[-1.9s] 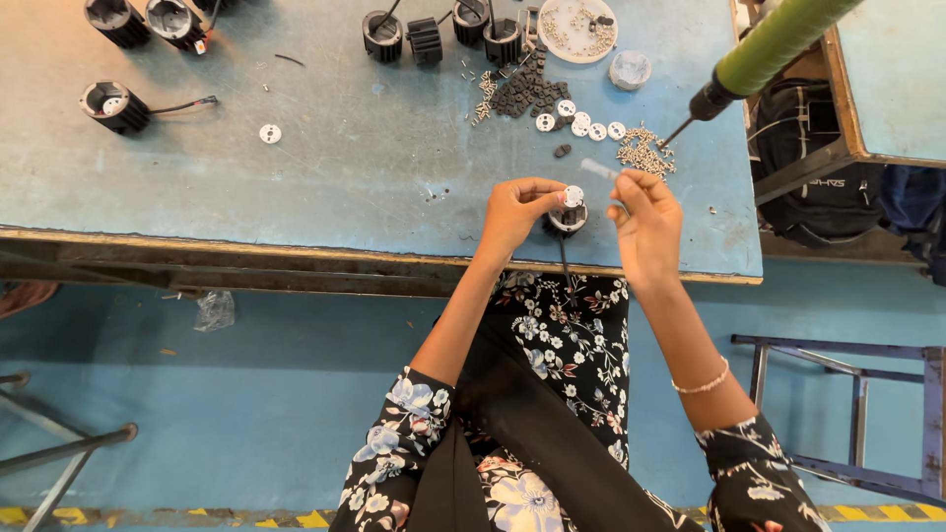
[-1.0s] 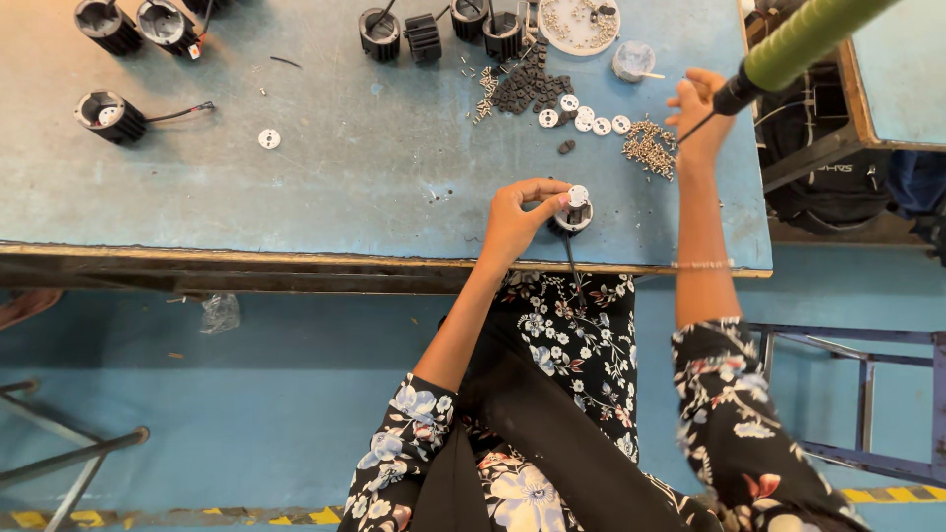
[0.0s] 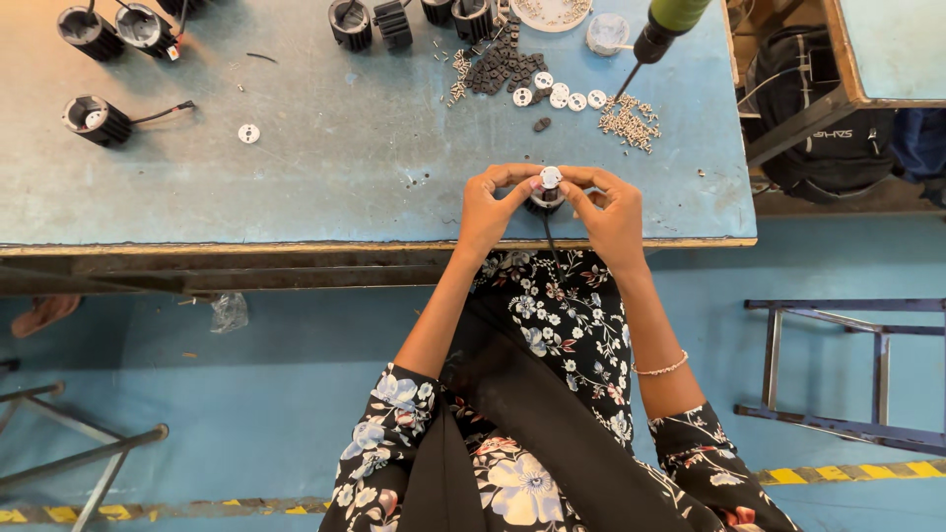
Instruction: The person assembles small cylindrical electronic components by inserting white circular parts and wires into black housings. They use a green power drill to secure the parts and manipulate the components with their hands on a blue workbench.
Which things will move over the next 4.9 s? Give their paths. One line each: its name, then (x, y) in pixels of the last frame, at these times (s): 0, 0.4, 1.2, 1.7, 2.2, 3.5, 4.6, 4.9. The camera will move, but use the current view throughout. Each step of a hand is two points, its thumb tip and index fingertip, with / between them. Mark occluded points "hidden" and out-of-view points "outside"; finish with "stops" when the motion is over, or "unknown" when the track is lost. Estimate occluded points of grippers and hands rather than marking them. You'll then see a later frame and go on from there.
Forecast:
white circular LED disc: (550, 177) (550, 180) (549, 186) (548, 184) (549, 187) (546, 191) (554, 206) (554, 203)
left hand: (537, 181)/(541, 173) (534, 186)/(539, 171) (537, 200)/(536, 187) (537, 197)/(532, 186) (538, 199)/(533, 188) (538, 202)/(531, 198) (547, 238)/(543, 208) (555, 229)/(548, 201)
right hand: (563, 183)/(558, 171) (565, 182)/(558, 177) (565, 186)/(563, 180) (559, 189)/(563, 182) (559, 188)/(562, 180) (554, 188)/(553, 191) (562, 188)/(572, 190) (577, 218)/(580, 215)

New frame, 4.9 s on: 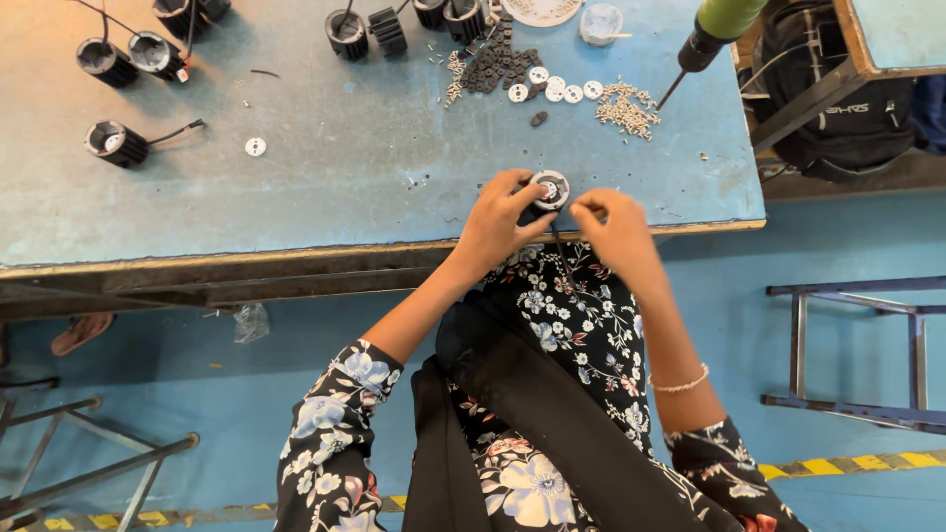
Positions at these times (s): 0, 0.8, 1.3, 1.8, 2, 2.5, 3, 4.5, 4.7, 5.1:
white circular LED disc: (548, 191) (548, 219) (538, 218) (537, 228) (538, 226) (536, 227) (534, 233) (534, 237) (532, 243) (532, 247)
black cylindrical housing with wire: (545, 194) (548, 213) (543, 205) (540, 211) (543, 209) (542, 211) (541, 215) (539, 218) (536, 223) (534, 229)
left hand: (551, 216)/(542, 190) (550, 246)/(544, 216) (534, 242)/(533, 211) (537, 253)/(534, 224) (536, 254)/(534, 221) (521, 252)/(534, 225) (526, 257)/(528, 233) (533, 264)/(533, 237) (532, 268)/(532, 244) (529, 272)/(531, 247)
right hand: (573, 205)/(576, 201) (577, 234)/(573, 215) (539, 246)/(527, 193) (538, 250)/(531, 204) (540, 250)/(531, 203) (538, 250)/(532, 205) (538, 252)/(529, 210) (536, 258)/(530, 217) (536, 262)/(529, 223) (533, 267)/(528, 233)

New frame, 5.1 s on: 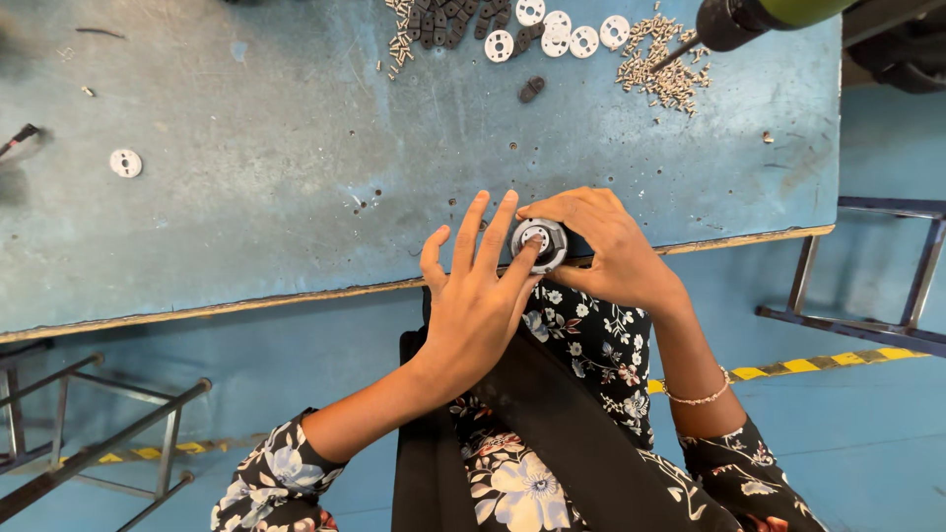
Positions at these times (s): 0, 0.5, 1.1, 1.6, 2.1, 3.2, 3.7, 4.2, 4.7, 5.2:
white circular LED disc: (537, 239) (539, 247) (549, 238) (555, 218) (563, 213) (567, 195) stops
black cylindrical housing with wire: (540, 245) (542, 254) (552, 245) (557, 220) (566, 214) (569, 195) stops
green electric screwdriver: (754, 15) (754, 15) (754, 15) (754, 15) outside outside hidden hidden hidden outside
left hand: (532, 279)/(535, 243) (536, 286)/(539, 251) (544, 276)/(548, 236) (553, 255)/(551, 221) (563, 251)/(559, 221) (565, 231)/(564, 205) stops
right hand: (538, 270)/(531, 217) (553, 275)/(527, 229) (565, 265)/(535, 213) (701, 87)/(711, 71) (714, 1)/outside (750, 152)/(759, 126) (747, 137)/(779, 97) (719, 127)/(733, 100) (735, 99)/(763, 80) (766, 102)/(785, 58)

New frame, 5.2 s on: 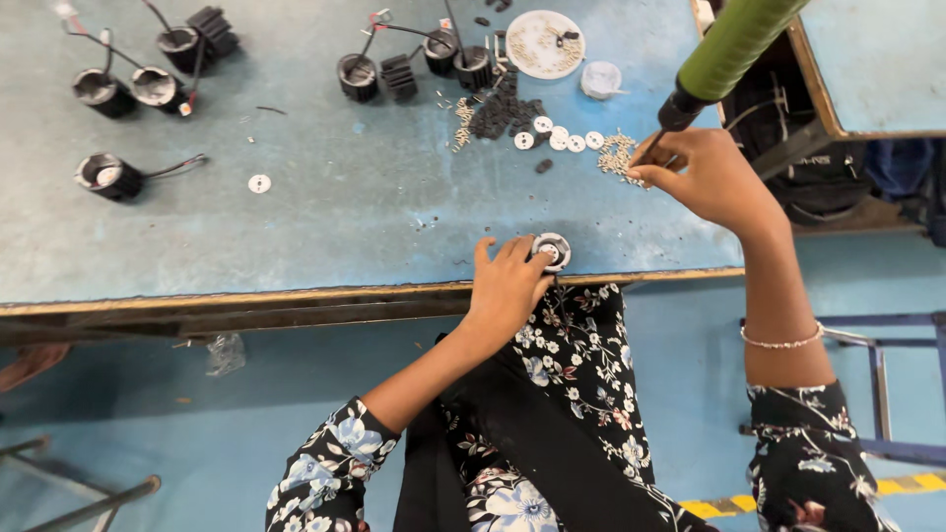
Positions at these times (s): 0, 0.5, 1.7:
green electric screwdriver: (729, 47) (735, 106) (673, 172)
right hand: (633, 174)/(637, 162) (787, 78)/(740, 68) (647, 172)/(617, 170)

